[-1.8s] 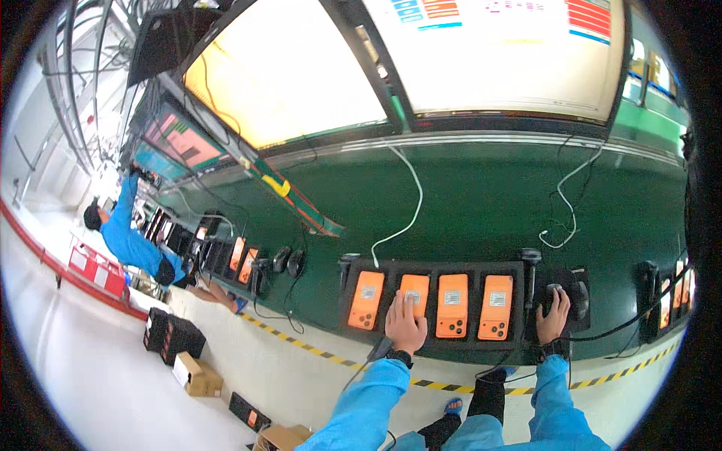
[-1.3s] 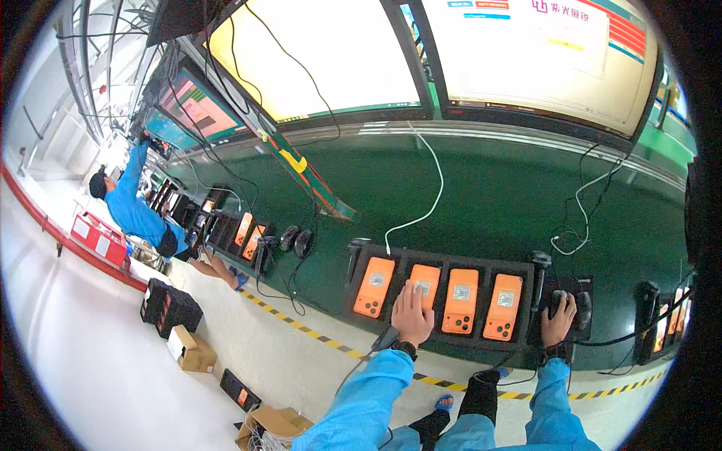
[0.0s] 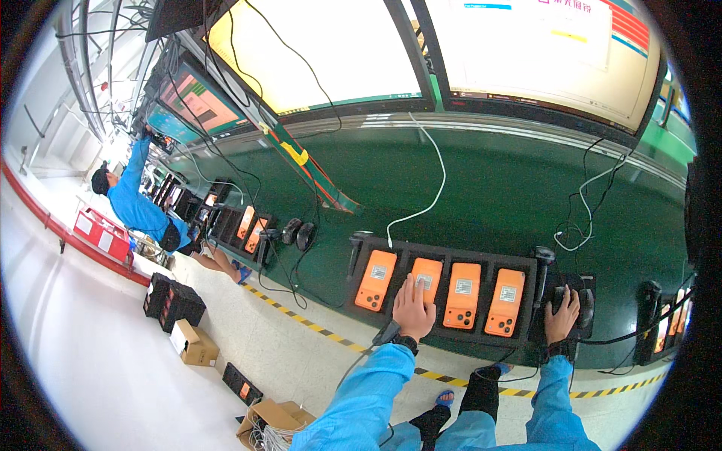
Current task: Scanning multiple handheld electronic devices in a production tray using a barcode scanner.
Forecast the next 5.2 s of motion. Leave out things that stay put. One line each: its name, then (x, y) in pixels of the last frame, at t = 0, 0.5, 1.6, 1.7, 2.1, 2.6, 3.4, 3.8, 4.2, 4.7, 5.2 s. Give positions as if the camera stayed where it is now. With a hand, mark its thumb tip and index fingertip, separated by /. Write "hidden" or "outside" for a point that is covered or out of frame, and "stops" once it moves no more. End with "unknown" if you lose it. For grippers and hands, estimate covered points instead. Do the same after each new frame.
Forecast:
right hand: (553, 306)/(570, 287) (578, 309)/(589, 300) (572, 316)/(582, 301) (570, 317)/(581, 302) (570, 319)/(580, 304) (570, 318)/(581, 303) stops

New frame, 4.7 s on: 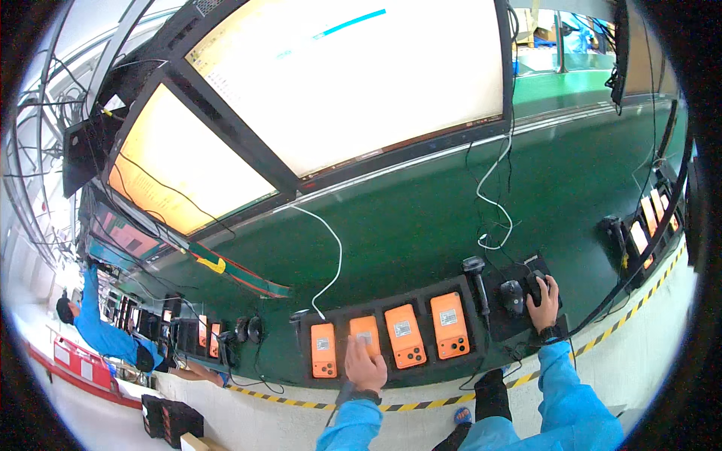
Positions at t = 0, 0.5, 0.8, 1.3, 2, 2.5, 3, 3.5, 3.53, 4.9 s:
left hand: (374, 354)/(361, 338) (375, 354)/(361, 339) (376, 354)/(362, 339) (378, 354)/(363, 338) (376, 355)/(363, 340) (376, 357)/(363, 341) (376, 355)/(363, 340) (378, 355)/(364, 340) (379, 355)/(365, 340) (213, 400)/(218, 400)
right hand: (532, 297)/(539, 279) (532, 297)/(538, 277) (532, 297)/(539, 275) (531, 298)/(536, 275) (531, 300)/(536, 278) (531, 301)/(536, 279) (530, 300)/(536, 277) (533, 300)/(541, 274) (535, 301)/(543, 275) (220, 307)/(234, 307)

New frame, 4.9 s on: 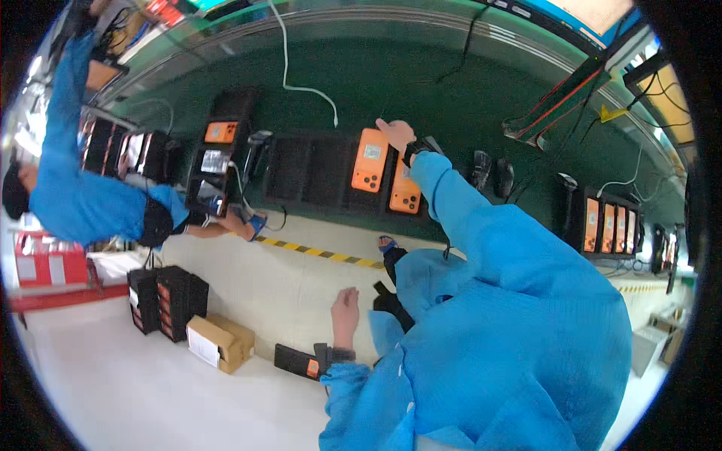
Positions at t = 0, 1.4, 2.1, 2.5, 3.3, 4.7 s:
black foam tray with two orange phones: (344, 171) (345, 190) (477, 267) (568, 349) (638, 337) (658, 264)
left hand: (356, 291)/(355, 289) (283, 206)/(267, 191) (387, 224)/(380, 192) (560, 316)/(554, 281) (649, 303)/(647, 294) (662, 231)/(658, 233)
right hand: (377, 123)/(392, 127) (432, 212)/(450, 222) (503, 350)/(500, 346) (543, 409)/(537, 408) (616, 381)/(612, 379) (666, 234)/(662, 236)

